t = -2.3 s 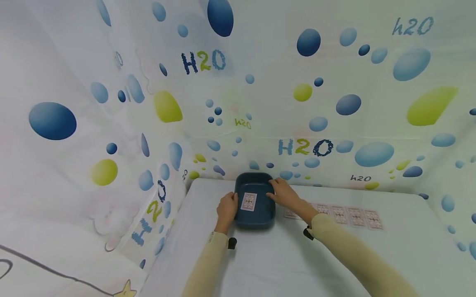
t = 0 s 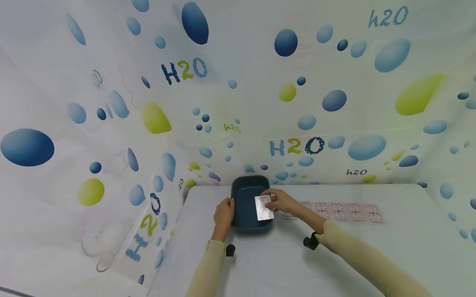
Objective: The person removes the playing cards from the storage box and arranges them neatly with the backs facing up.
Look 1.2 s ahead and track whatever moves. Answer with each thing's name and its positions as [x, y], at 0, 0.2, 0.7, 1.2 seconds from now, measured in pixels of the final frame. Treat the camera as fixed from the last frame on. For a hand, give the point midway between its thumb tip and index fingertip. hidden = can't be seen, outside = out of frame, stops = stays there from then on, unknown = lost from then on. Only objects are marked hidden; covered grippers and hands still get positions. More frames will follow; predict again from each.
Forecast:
red-backed playing card: [264, 207] [275, 207] [321, 205] hidden
right hand: [258, 201] [269, 200] [313, 197] unknown

